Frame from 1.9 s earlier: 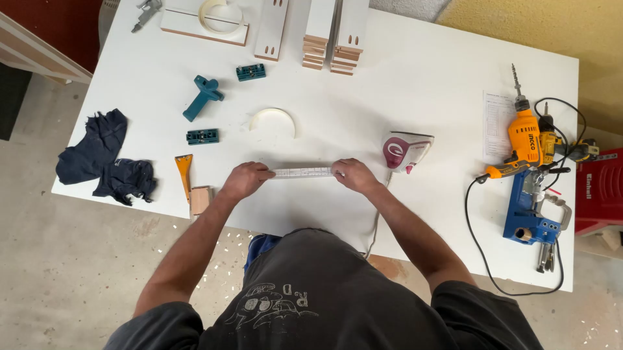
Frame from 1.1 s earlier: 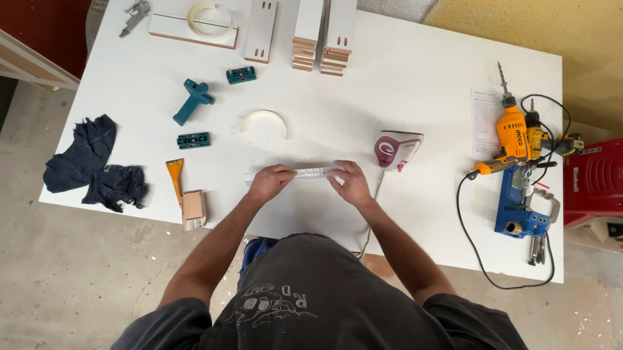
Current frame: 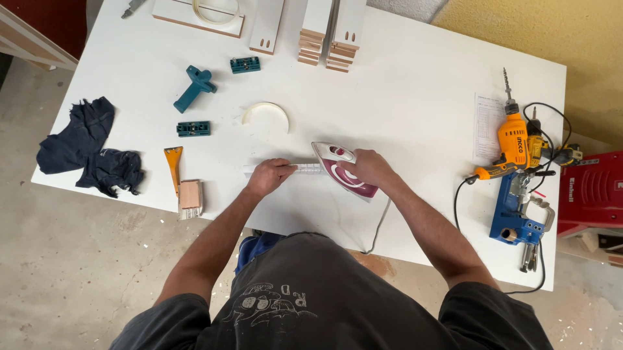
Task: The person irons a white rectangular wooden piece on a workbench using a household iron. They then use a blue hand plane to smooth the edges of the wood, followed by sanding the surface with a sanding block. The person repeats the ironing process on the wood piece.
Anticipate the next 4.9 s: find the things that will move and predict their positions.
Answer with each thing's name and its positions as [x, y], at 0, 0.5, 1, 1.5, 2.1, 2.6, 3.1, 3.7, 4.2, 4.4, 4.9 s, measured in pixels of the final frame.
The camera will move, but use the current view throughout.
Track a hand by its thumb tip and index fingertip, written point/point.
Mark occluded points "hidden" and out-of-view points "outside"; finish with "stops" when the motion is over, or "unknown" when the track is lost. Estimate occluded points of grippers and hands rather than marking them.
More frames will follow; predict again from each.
white rectangular wooden board: [302, 163] [296, 169] [275, 167] [254, 170] [257, 170] [261, 169] [286, 165] [285, 165] [261, 169] hidden hidden
folded printed paper strip: [300, 168] [296, 169] [275, 169] [250, 169] [323, 166] [258, 169] [287, 170] [287, 170] [257, 170] [244, 170] [319, 166]
white and purple iron: [346, 170] [328, 166] [302, 165] [266, 166] [241, 166] [274, 164] [320, 166] [324, 166] [275, 165] [255, 166] [234, 166]
left hand: [291, 172]/[295, 171] [290, 171]/[291, 170] [256, 174]/[252, 163] [255, 176]/[251, 168] stops
right hand: [339, 166]/[355, 165] [321, 164]/[338, 161] [293, 164]/[312, 159] [251, 166]/[271, 160] [229, 168]/[250, 161] [262, 166]/[282, 158] [313, 164]/[331, 159] [316, 166]/[334, 160] [263, 167]/[283, 159] [241, 167]/[261, 160] [219, 169]/[241, 161]

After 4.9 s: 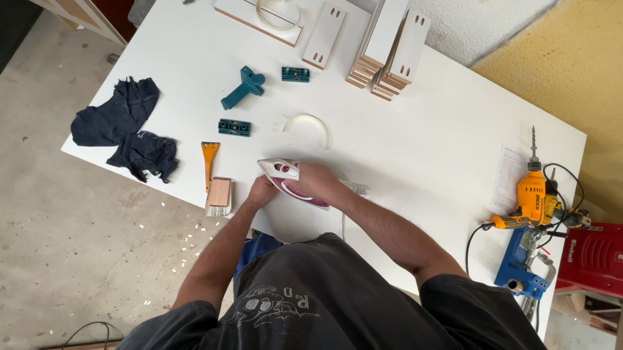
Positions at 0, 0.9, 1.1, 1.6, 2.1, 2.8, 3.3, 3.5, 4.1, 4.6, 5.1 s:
white rectangular wooden board: hidden [318, 178] [318, 179] [312, 181] [312, 180] [313, 179] [336, 186] stops
folded printed paper strip: [356, 189] [316, 182] [316, 183] [306, 183] [355, 189] [312, 182] [323, 185] [315, 167] [348, 108] [347, 99] [347, 99]
white and purple iron: [293, 181] [373, 192] [385, 195] [351, 190] [297, 184] [350, 191] [429, 195] [443, 190] [435, 193] stops
small brown sanding block: [220, 192] [220, 192] [220, 192] [220, 192] [220, 192] [220, 192] [220, 192] [220, 192] [220, 192] [229, 190] [309, 207]
left hand: [288, 184]/[287, 181] [285, 186]/[283, 178] [284, 186]/[282, 178] [290, 186]/[287, 178] [289, 186]/[287, 182] [289, 186]/[286, 179] [284, 189]/[281, 185] [287, 151]/[281, 147] [311, 117]/[303, 121] [235, 197]/[219, 187] [312, 220]/[305, 198]
right hand: [280, 182]/[299, 176] [366, 190]/[381, 185] [378, 193]/[393, 188] [343, 189]/[357, 183] [285, 184]/[305, 178] [343, 189]/[360, 182] [428, 205]/[441, 209] [436, 206]/[450, 211] [422, 204]/[432, 211] [401, 222]/[401, 226] [317, 222]/[319, 197]

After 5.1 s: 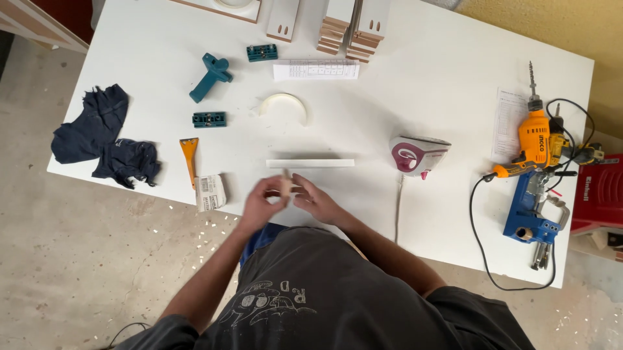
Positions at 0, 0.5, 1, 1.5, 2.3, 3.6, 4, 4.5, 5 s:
white rectangular wooden board: [311, 162] [310, 161] [302, 161] [321, 163] [303, 160] [323, 162] [321, 163] [308, 162] [266, 129]
small brown sanding block: [286, 187] [360, 160] [338, 161] [278, 159] [336, 164] [272, 159] [282, 162] [365, 168] [294, 162]
left hand: [289, 199]/[280, 178] [278, 173]/[275, 155] [279, 167]/[276, 160] [278, 168]/[277, 162] [279, 166]/[277, 159] [279, 168]/[276, 164] [279, 167]/[277, 162] [280, 167]/[277, 160] [245, 161]/[243, 158]
right hand: [293, 200]/[294, 174] [352, 173]/[360, 156] [332, 172]/[334, 153] [274, 168]/[276, 154] [332, 173]/[336, 154] [268, 167]/[275, 156] [278, 170]/[283, 155] [361, 177]/[371, 167] [290, 167]/[293, 148]

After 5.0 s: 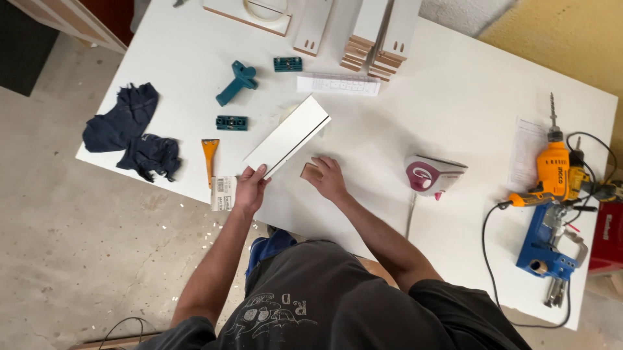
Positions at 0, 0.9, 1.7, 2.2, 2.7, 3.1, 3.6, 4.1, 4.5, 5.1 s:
white rectangular wooden board: [287, 137] [336, 176] [292, 253] [234, 328] outside outside outside outside outside outside
teal end cutter with handle and knob: [237, 83] [238, 71] [242, 234] [198, 289] outside outside [147, 349] outside outside outside
left hand: [264, 166]/[263, 163] [244, 86]/[232, 83] [246, 238]/[242, 213] [239, 283]/[224, 282] outside [147, 333]/[141, 330] [115, 336]/[164, 321] outside outside outside/[164, 334]
right hand: [307, 176]/[312, 157] [345, 171]/[355, 158] [294, 239]/[289, 217] [243, 299]/[241, 245] outside outside/[190, 346] outside/[210, 339] outside outside outside/[172, 341]

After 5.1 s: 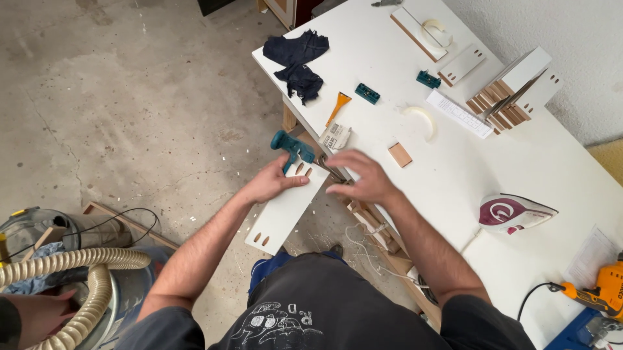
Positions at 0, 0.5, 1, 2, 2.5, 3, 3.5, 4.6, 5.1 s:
white rectangular wooden board: [286, 208] [277, 225] [302, 184] [419, 215] [388, 210] [378, 205] [395, 185] [384, 196] [388, 195]
teal end cutter with handle and knob: [293, 151] [299, 171] [247, 175] [393, 121] [400, 108] stops
teal rectangular edge trimmer: [367, 93] [367, 93] [367, 93] [367, 93] [373, 94] [383, 89] [363, 169] [355, 176] [402, 233]
left hand: [313, 178]/[300, 166] [300, 205]/[297, 191] [236, 157]/[255, 167] [384, 131]/[380, 119] [373, 99]/[383, 84] [395, 80]/[403, 90] [378, 168]/[376, 178] [389, 202]/[403, 207] [390, 202]/[406, 207]
right hand: [328, 190]/[325, 161] [305, 205]/[285, 142] [310, 186]/[305, 173] [425, 217]/[421, 220] [392, 217]/[386, 221] [382, 213]/[375, 220] [363, 164]/[376, 184] [361, 176]/[365, 189] [408, 236]/[411, 248]

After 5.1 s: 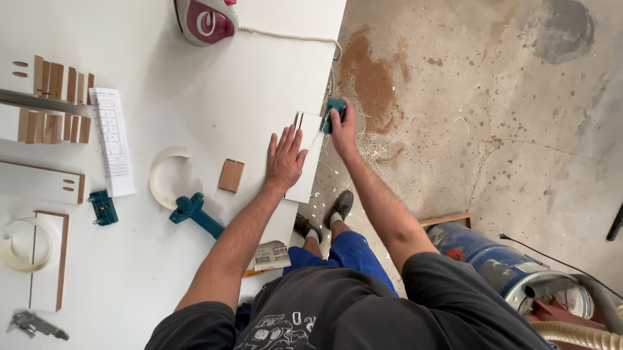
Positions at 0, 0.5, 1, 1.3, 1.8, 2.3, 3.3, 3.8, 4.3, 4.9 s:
white rectangular wooden board: [304, 157] [305, 159] [305, 160] [304, 160] [352, 191] [315, 174] [305, 170] [307, 163] stops
teal rectangular edge trimmer: [333, 116] [304, 88] [293, 84] [293, 84] [293, 84] [293, 84] [311, 116] [314, 216] [312, 210] [344, 106]
left hand: [308, 149]/[301, 129] [307, 149]/[299, 130] [308, 150]/[301, 131] [306, 149]/[300, 130] [348, 207]/[346, 194] [304, 162]/[302, 145] [306, 154]/[302, 137] stops
right hand: [334, 109]/[341, 96] [299, 83]/[311, 65] [333, 109]/[336, 110] [335, 143]/[333, 147] [357, 199]/[363, 167] [319, 166]/[319, 164] [301, 124]/[319, 91] [316, 214]/[320, 198] [308, 206]/[318, 192] [345, 98]/[354, 91]

